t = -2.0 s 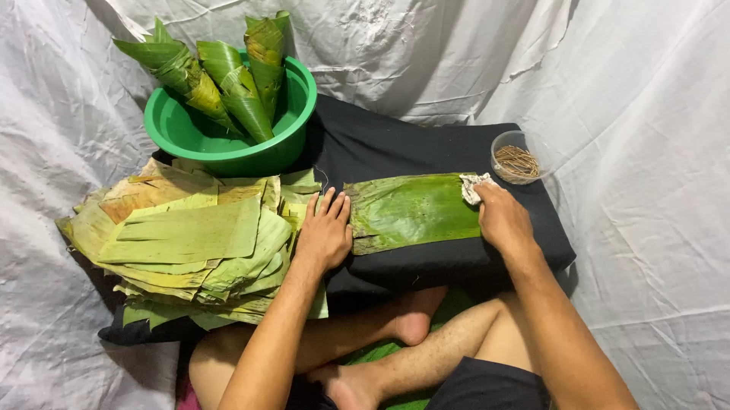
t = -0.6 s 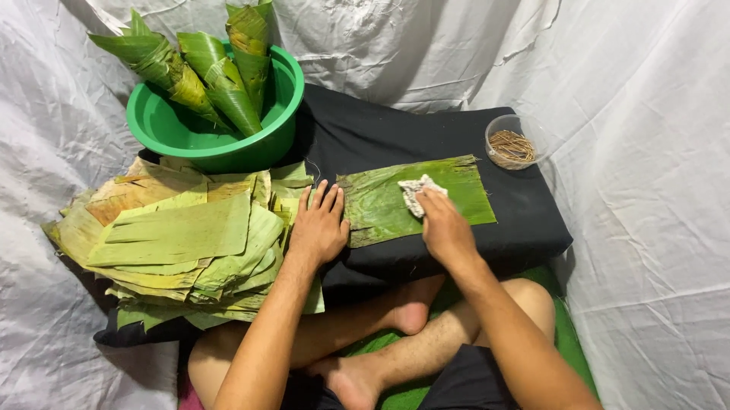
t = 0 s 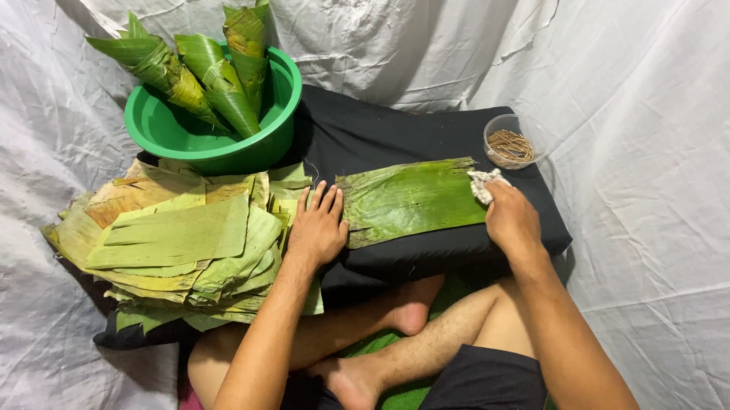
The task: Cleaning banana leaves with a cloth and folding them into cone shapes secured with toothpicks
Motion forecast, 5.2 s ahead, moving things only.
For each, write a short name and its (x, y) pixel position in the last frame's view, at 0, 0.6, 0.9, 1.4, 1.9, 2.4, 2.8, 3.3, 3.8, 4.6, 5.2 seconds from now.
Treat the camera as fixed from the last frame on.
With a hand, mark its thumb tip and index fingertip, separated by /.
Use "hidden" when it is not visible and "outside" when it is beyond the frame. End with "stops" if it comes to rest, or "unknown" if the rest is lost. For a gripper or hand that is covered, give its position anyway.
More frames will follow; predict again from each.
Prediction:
white checkered cloth: (486, 183) (343, 220) (356, 225) (421, 207) (490, 196) (547, 185) (538, 187) (543, 208) stops
green banana leaf piece: (411, 202) (411, 202) (411, 202) (411, 202) (411, 202) (411, 202) (411, 202) (419, 203) (420, 193) (371, 192) (379, 195)
left hand: (347, 222)/(339, 194) (345, 222)/(341, 192) (344, 223)/(340, 192) (348, 222)/(342, 192) (348, 221)/(341, 193) (349, 221)/(343, 194) (348, 224)/(346, 186) (354, 201)/(353, 174) (352, 200)/(352, 171) (368, 203)/(360, 197) (368, 221)/(361, 203)
right hand: (497, 203)/(485, 186) (365, 242)/(345, 218) (373, 245)/(360, 223) (432, 230)/(420, 209) (483, 220)/(475, 199) (513, 208)/(515, 193) (513, 209)/(521, 189) (485, 188)/(483, 185) (472, 175)/(474, 171) (434, 221)/(422, 218) (420, 244)/(411, 237)

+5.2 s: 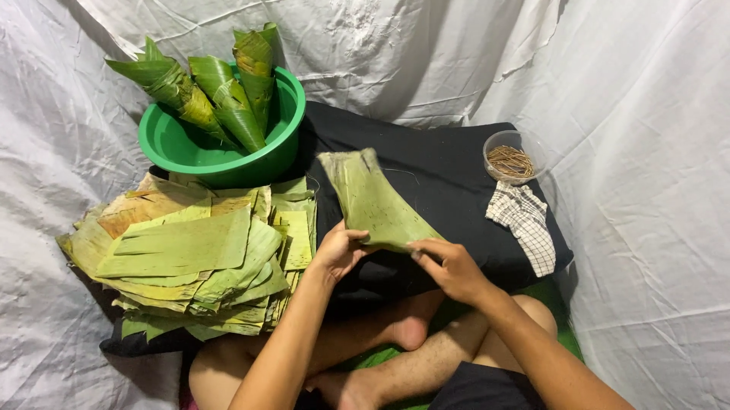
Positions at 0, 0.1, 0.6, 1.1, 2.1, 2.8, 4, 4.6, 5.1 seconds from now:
green banana leaf piece: (374, 207) (370, 206) (368, 197) (371, 209) (403, 219) (377, 198) (405, 206) (403, 221) (378, 192)
left hand: (367, 232)/(360, 214) (365, 232)/(363, 216) (375, 232)/(365, 215) (370, 234)/(363, 217) (382, 242)/(384, 229) (361, 225)/(366, 222) (404, 248)/(371, 204) (396, 261)/(374, 218) (384, 238)/(359, 200)
right hand: (415, 256)/(406, 249) (418, 248)/(410, 243) (415, 238)/(414, 223) (432, 234)/(416, 216) (435, 246)/(425, 236) (419, 210)/(424, 179) (403, 192)/(418, 180) (447, 157)/(405, 164) (376, 225)/(390, 192)

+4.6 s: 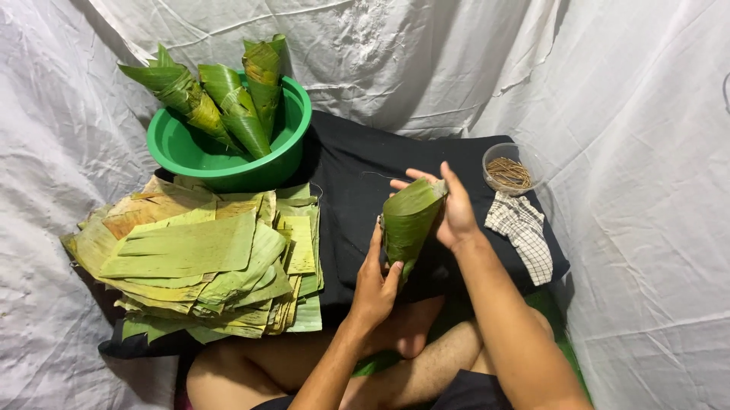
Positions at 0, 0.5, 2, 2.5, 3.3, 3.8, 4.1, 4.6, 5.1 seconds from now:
green banana leaf piece: (408, 223) (385, 196) (395, 212) (422, 211) (494, 151) (458, 147) stops
left hand: (401, 262)/(380, 221) (388, 240)/(366, 203) (397, 230)/(393, 218) (420, 225)/(420, 221) (501, 157)/(492, 152) (460, 151)/(451, 148) stops
right hand: (451, 163)/(409, 170) (382, 228)/(394, 196) (403, 232)/(397, 219) (435, 225)/(431, 213) (554, 139)/(530, 148) (497, 177)/(495, 180) (488, 180)/(488, 184) (485, 182)/(488, 184) (490, 189)/(493, 187)

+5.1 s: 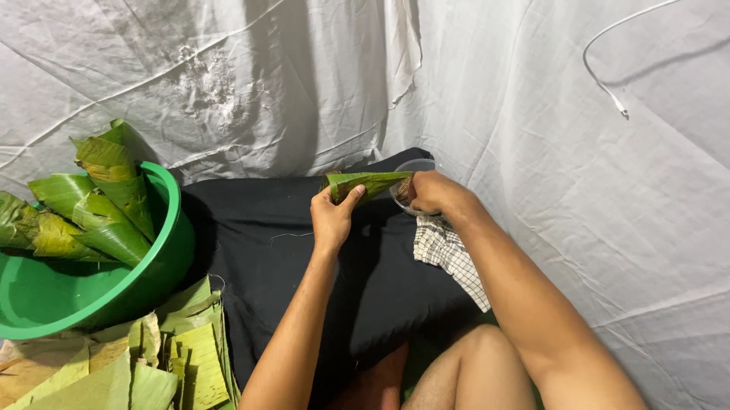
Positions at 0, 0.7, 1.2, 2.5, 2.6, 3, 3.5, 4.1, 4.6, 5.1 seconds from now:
green banana leaf piece: (363, 184) (366, 183) (356, 192) (297, 299) stops
thin wooden toothpick: hidden (420, 179) (423, 178) (323, 298) (321, 299) (313, 306) stops
left hand: (364, 188)/(356, 187) (367, 187)/(359, 187) (355, 196)/(348, 196) (301, 304)/(302, 303) (302, 301)/(303, 302) (299, 298)/(302, 302) (301, 296)/(305, 299) (298, 296)/(301, 293) (298, 294)/(302, 297) (300, 300)/(306, 301)
right hand: (412, 208)/(415, 204) (422, 188)/(423, 187) (422, 180)/(419, 177) (322, 305)/(327, 300) (320, 304)/(324, 296) (318, 310)/(316, 307) (319, 311)/(318, 309) (319, 311)/(317, 310) (319, 305)/(314, 304) (322, 302)/(317, 301)

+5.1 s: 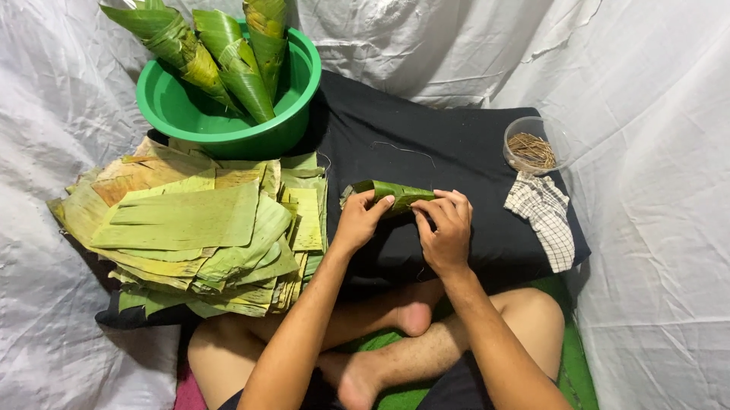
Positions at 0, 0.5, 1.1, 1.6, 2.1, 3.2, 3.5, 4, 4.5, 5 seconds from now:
green banana leaf piece: (395, 197) (396, 196) (399, 203) (396, 193) (403, 167) (406, 168) (402, 153) (393, 159) (387, 161) (392, 164)
left hand: (392, 200)/(395, 204) (393, 203)/(395, 196) (393, 203)/(392, 189) (392, 191)/(375, 170) (410, 202)/(389, 177) (404, 205)/(392, 179) (402, 198)/(389, 176) (391, 190)/(374, 179) (402, 195)/(387, 180) (399, 194)/(395, 183)
right hand: (415, 207)/(414, 204) (413, 208)/(419, 208) (428, 194)/(428, 189) (413, 211)/(410, 193) (400, 204)/(411, 181) (402, 205)/(408, 195) (397, 205)/(406, 192) (395, 208)/(404, 194) (392, 215)/(406, 191) (417, 190)/(411, 183)

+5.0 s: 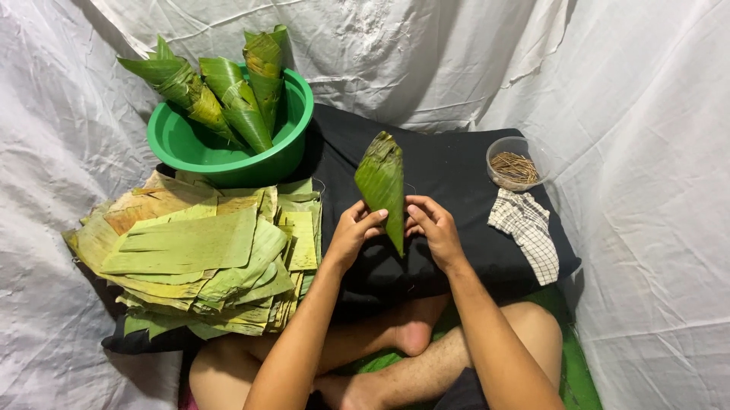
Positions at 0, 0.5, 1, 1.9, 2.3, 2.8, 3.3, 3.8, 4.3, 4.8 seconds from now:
green banana leaf piece: (383, 184) (388, 191) (389, 190) (388, 193) (386, 199) (386, 199) (377, 189) (390, 195) (409, 222) (407, 197)
left hand: (390, 212)/(387, 202) (401, 217)/(393, 220) (396, 218)/(388, 205) (368, 202)/(381, 205) (361, 198)/(379, 207) (371, 203)/(378, 207) (383, 211)/(350, 192) (395, 224)/(383, 199) (396, 228)/(387, 200) (395, 222)/(385, 201)
right hand: (408, 208)/(403, 201) (403, 212)/(403, 205) (405, 212)/(407, 200) (412, 208)/(407, 196) (408, 208)/(403, 212) (411, 206)/(400, 200) (398, 216)/(395, 208) (391, 226)/(391, 208) (408, 228)/(405, 210) (397, 217)/(402, 205)

